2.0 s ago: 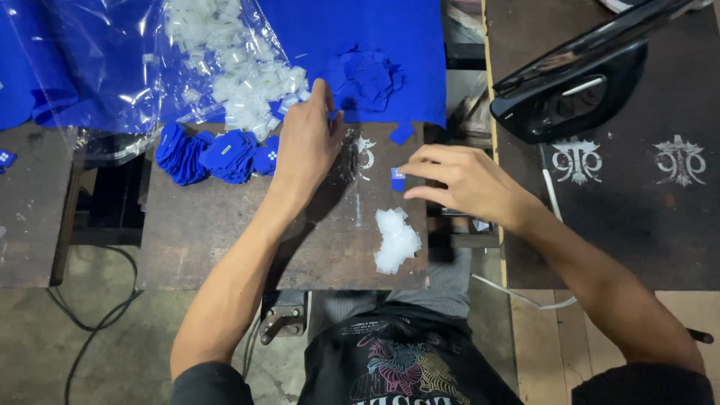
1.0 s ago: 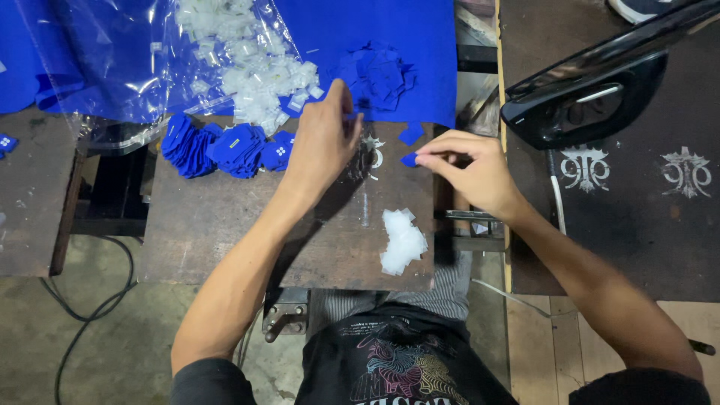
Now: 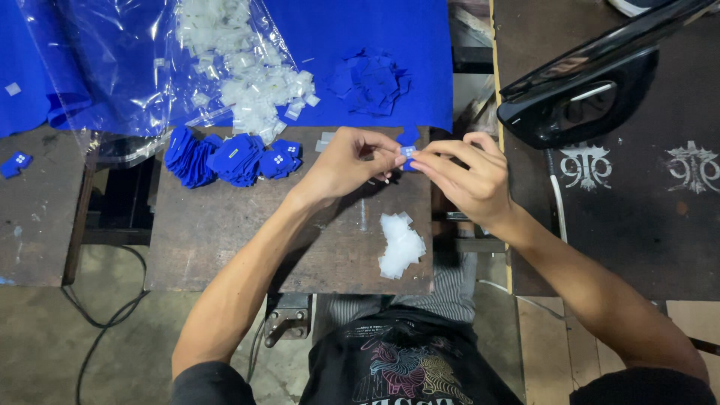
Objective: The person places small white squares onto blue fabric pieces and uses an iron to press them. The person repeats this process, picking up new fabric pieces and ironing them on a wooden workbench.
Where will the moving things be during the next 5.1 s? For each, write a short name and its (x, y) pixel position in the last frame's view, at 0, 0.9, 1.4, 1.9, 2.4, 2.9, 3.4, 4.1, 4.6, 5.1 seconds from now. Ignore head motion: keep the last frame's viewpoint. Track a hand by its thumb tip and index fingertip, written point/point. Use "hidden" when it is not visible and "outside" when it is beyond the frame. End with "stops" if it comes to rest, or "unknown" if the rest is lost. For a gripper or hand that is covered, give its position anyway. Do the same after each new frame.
small blue fabric piece: (407, 159) (407, 155) (331, 140) (288, 157) stops
small blue fabric piece: (408, 135) (408, 135) (408, 135) (408, 135) (408, 135) (412, 132) (411, 132) (413, 131) (431, 143) (420, 147)
small translucent white square: (408, 152) (422, 140) (399, 217) hidden hidden hidden hidden hidden hidden hidden
left hand: (400, 162)/(408, 155) (397, 158)/(405, 150) (324, 145)/(329, 130) (271, 147)/(276, 144) (379, 136)/(386, 130) (409, 148)/(405, 137) (408, 148)/(401, 146) (412, 148)/(406, 147) (421, 147)/(421, 149) (414, 145)/(412, 122)
right hand: (416, 158)/(412, 154) (428, 142)/(426, 140) (403, 218)/(402, 223) (423, 199)/(408, 212) (438, 151)/(422, 139) (440, 146)/(427, 128) (440, 145)/(427, 126) (440, 145)/(427, 123) (449, 127)/(431, 113) (424, 158)/(427, 132)

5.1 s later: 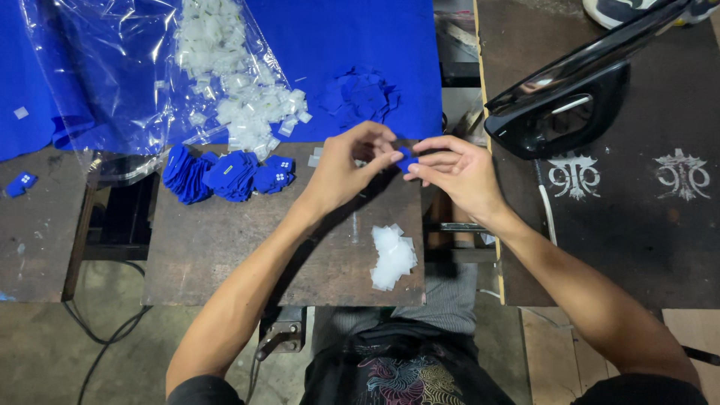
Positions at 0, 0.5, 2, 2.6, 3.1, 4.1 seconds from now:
small blue fabric piece: (406, 161) (390, 195) stops
left hand: (400, 159)/(397, 137) (395, 186)/(402, 180) (303, 123)/(299, 118) (308, 125)/(303, 124) (302, 131)/(303, 133) (394, 177)/(399, 167)
right hand: (411, 171)/(414, 146) (423, 152)/(415, 143) (421, 155)/(413, 145) (422, 156)/(414, 146) (423, 156)/(415, 146) (401, 179)/(404, 165)

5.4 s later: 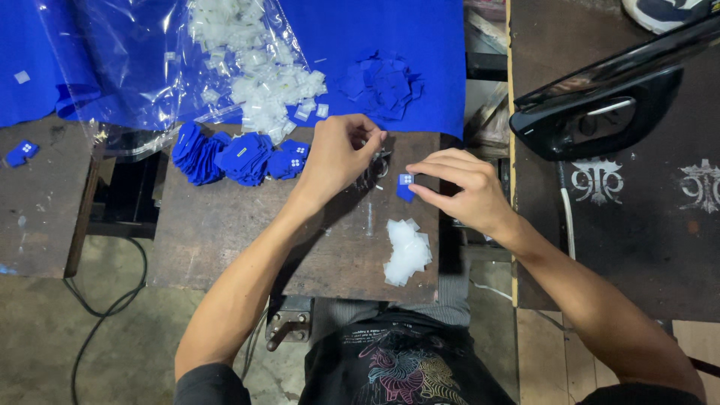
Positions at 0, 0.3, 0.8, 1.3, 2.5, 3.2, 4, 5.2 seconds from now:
black clothes iron: (600, 104) (600, 104) (600, 104) (600, 104) (600, 104) (592, 101) (516, 181) (515, 182)
left hand: (383, 137)/(382, 142) (380, 134)/(380, 140) (379, 134)/(379, 139) (379, 133)/(379, 139) (382, 159)/(361, 161) (374, 151)/(370, 150) (348, 137)/(338, 141) (351, 137)/(342, 142)
right hand: (410, 183)/(407, 172) (410, 183)/(407, 171) (410, 183)/(407, 173) (410, 183)/(408, 175) (660, 126)/(646, 104) (640, 101)/(644, 95) (485, 184)/(461, 160) (477, 189)/(454, 167)

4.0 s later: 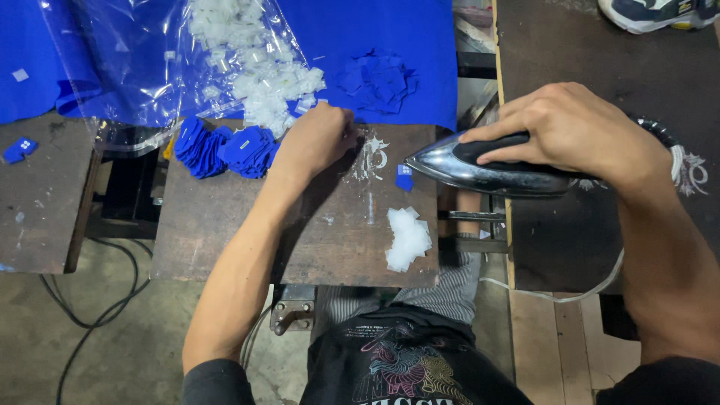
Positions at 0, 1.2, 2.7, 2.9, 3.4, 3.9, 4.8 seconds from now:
black clothes iron: (512, 163) (511, 165) (512, 164) (513, 164) (511, 164) (512, 163) (543, 132)
right hand: (484, 164)/(460, 143) (476, 171)/(454, 152) (477, 171)/(452, 153) (480, 169)/(455, 152) (475, 169)/(451, 154) (477, 166)/(454, 151) (526, 122)/(507, 88)

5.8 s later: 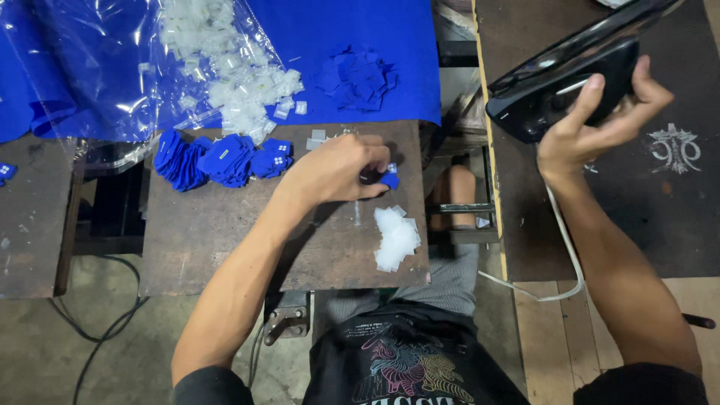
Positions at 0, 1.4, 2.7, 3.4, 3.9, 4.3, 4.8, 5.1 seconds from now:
small blue fabric piece: (389, 177) (407, 140) (395, 137) (283, 150) (278, 153) stops
small translucent white square: (391, 168) (411, 131) (408, 127) (397, 207) hidden hidden hidden hidden
left hand: (382, 187)/(376, 174) (400, 147)/(395, 114) (393, 143)/(396, 123) (276, 145)/(281, 138) (266, 149)/(272, 143) (285, 122)/(288, 115) (299, 114)/(300, 113) (297, 110)/(301, 114)
right hand: (603, 81)/(630, 70) (411, 139)/(426, 114) (413, 131)/(412, 127) (399, 203)/(404, 211) (402, 181)/(398, 186) (396, 162)/(389, 161) stops

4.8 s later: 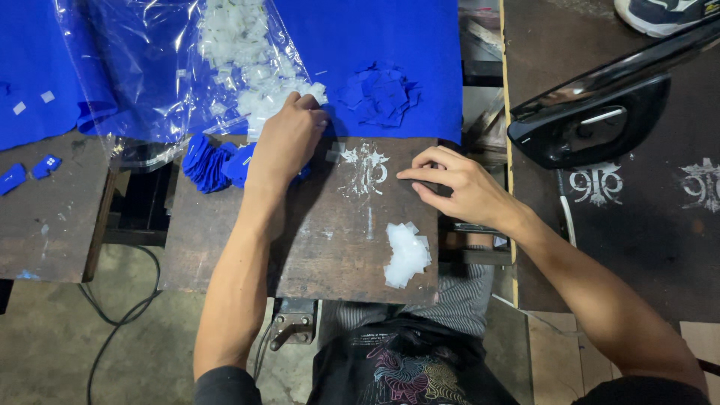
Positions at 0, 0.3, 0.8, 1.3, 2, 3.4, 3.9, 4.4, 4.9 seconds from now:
small blue fabric piece: hidden hidden hidden hidden hidden (405, 106) (396, 151) (407, 195) (407, 191)
left hand: (322, 127)/(323, 126) (320, 123)/(323, 126) (321, 122)/(323, 124) (321, 115)/(324, 116) (329, 111)/(331, 110) (320, 108)/(324, 108) (324, 114)/(327, 115) (328, 115)/(332, 115) (336, 117)/(336, 118)
right hand: (413, 184)/(401, 177) (415, 184)/(402, 178) (414, 184)/(402, 179) (415, 184)/(402, 177) (404, 98)/(400, 88) (397, 104)/(393, 81) (396, 155)/(390, 152) (402, 187)/(386, 191) (401, 196)/(384, 185)

